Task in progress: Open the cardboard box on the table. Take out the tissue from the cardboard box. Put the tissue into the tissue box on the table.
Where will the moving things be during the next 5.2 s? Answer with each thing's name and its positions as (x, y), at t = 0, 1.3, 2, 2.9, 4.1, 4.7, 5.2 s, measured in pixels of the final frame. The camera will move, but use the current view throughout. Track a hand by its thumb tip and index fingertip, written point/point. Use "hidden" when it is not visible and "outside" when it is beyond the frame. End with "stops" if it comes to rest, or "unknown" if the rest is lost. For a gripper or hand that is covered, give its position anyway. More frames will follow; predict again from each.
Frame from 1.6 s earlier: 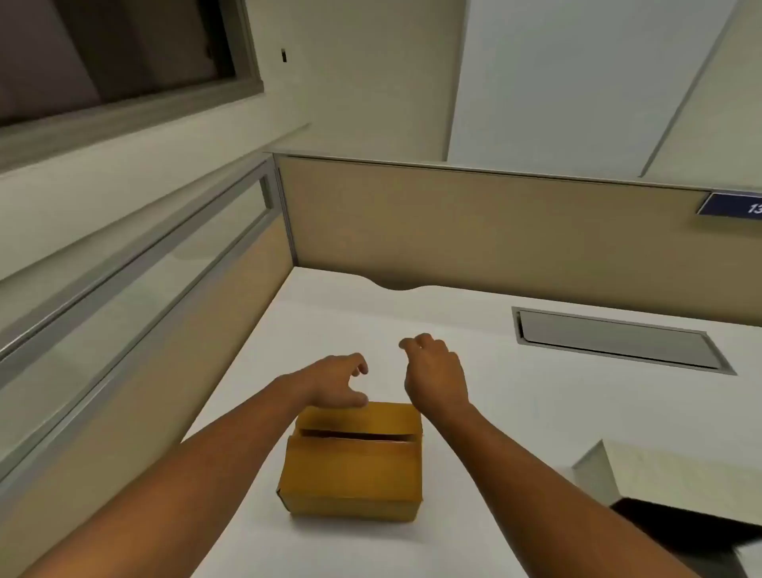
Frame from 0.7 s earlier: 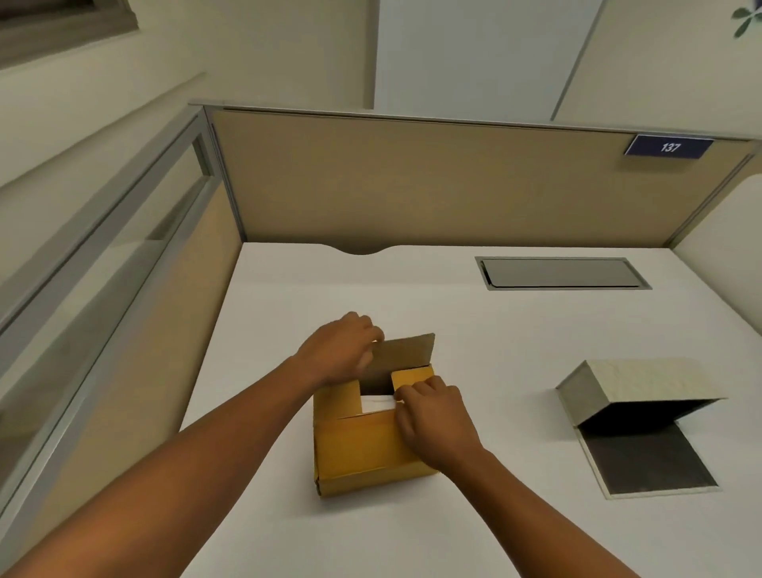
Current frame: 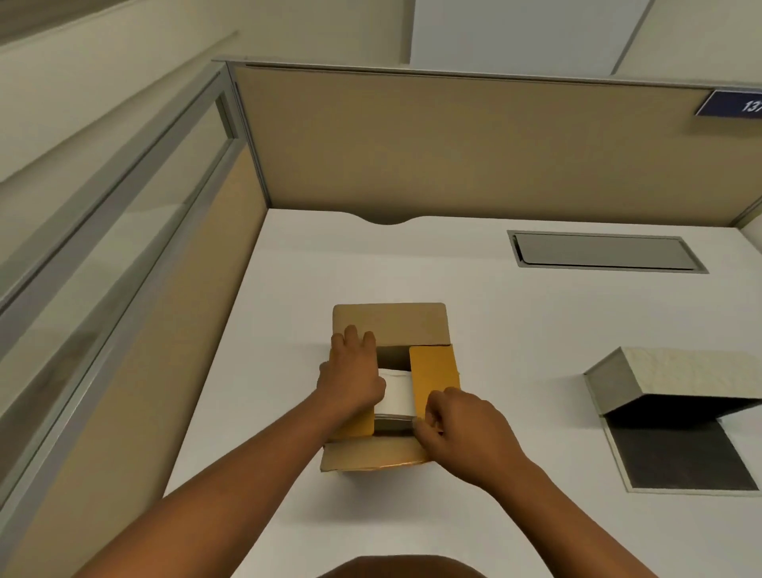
stack of white tissues: (392, 394) (392, 394) (398, 400) (400, 407) (500, 423) outside outside
left hand: (376, 378)/(370, 336) (412, 378)/(398, 356) (408, 408)/(388, 385) (410, 423)/(402, 397) (502, 416)/(498, 369) (698, 493)/(646, 453) (692, 448)/(663, 432)
right hand: (412, 417)/(429, 425) (502, 404)/(494, 400) (500, 405)/(491, 400) (503, 404)/(492, 400) (621, 362)/(545, 358) (755, 484)/(711, 448) outside

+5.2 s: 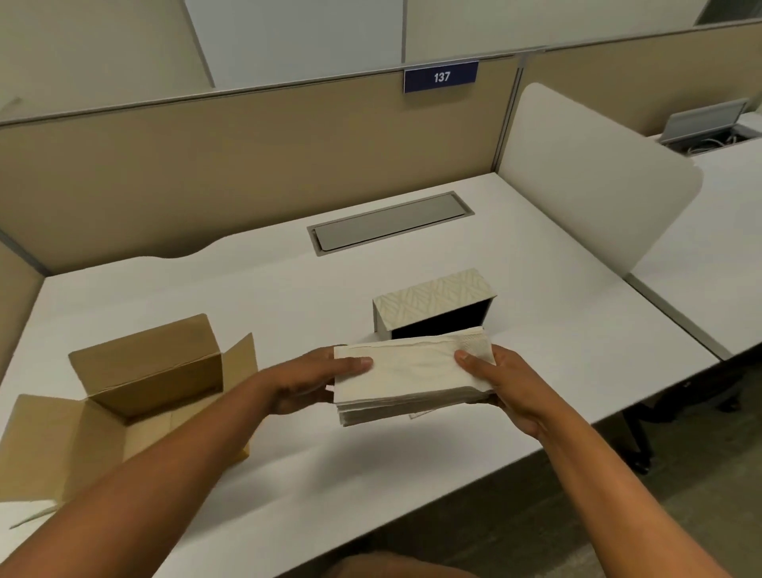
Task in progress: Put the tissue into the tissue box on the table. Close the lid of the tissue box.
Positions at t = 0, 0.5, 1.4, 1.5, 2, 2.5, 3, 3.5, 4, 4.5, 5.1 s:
stack of white tissues: (413, 377) (436, 342) (470, 317) (471, 316) (467, 315) (466, 313) (470, 307) (475, 304) (488, 297) (488, 306) (542, 266)
patterned cream tissue box: (435, 312) (435, 312) (435, 312) (435, 312) (435, 312) (435, 312) (435, 312) (435, 312) (434, 313) (438, 319) (446, 330)
left hand: (371, 365)/(376, 359) (395, 345)/(403, 370) (407, 348)/(410, 360) (408, 350)/(410, 358) (404, 345)/(412, 350) (403, 347)/(383, 357) (409, 347)/(388, 354) (402, 351)/(399, 352) (465, 366)/(463, 348) (450, 382)/(455, 349) (433, 350)/(419, 341)
right hand: (458, 352)/(451, 348) (478, 341)/(475, 346) (482, 323)/(493, 337) (483, 322)/(495, 336) (489, 322)/(485, 337) (491, 319)/(492, 319) (489, 327)/(488, 328) (492, 331)/(495, 343) (476, 278)/(479, 279) (480, 295)/(480, 287) (491, 309)/(490, 288)

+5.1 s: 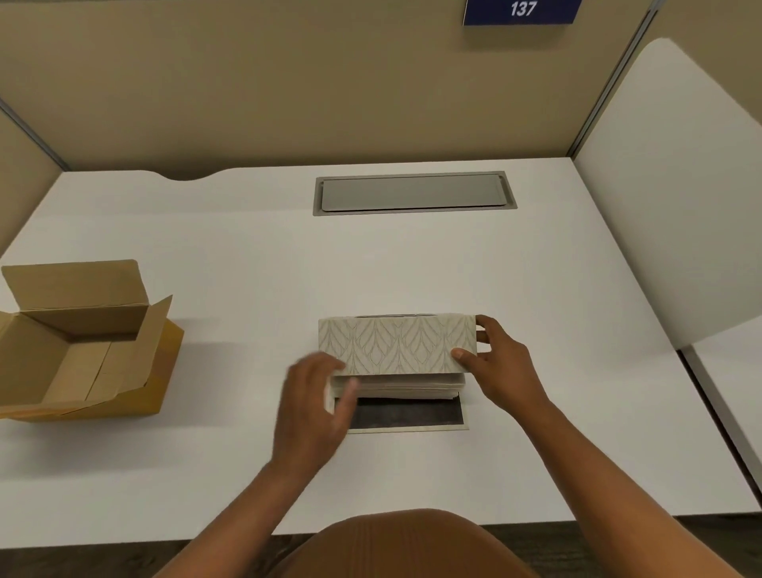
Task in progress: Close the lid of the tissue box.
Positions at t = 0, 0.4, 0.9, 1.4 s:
patterned cream tissue box: (398, 352) (398, 362) (400, 375) (399, 386)
left hand: (352, 381)/(342, 363) (339, 372)/(328, 344) (341, 415)/(337, 374) (342, 442)/(333, 407)
right hand: (455, 348)/(468, 319) (456, 371)/(473, 341) (453, 408)/(474, 384) (453, 429)/(471, 416)

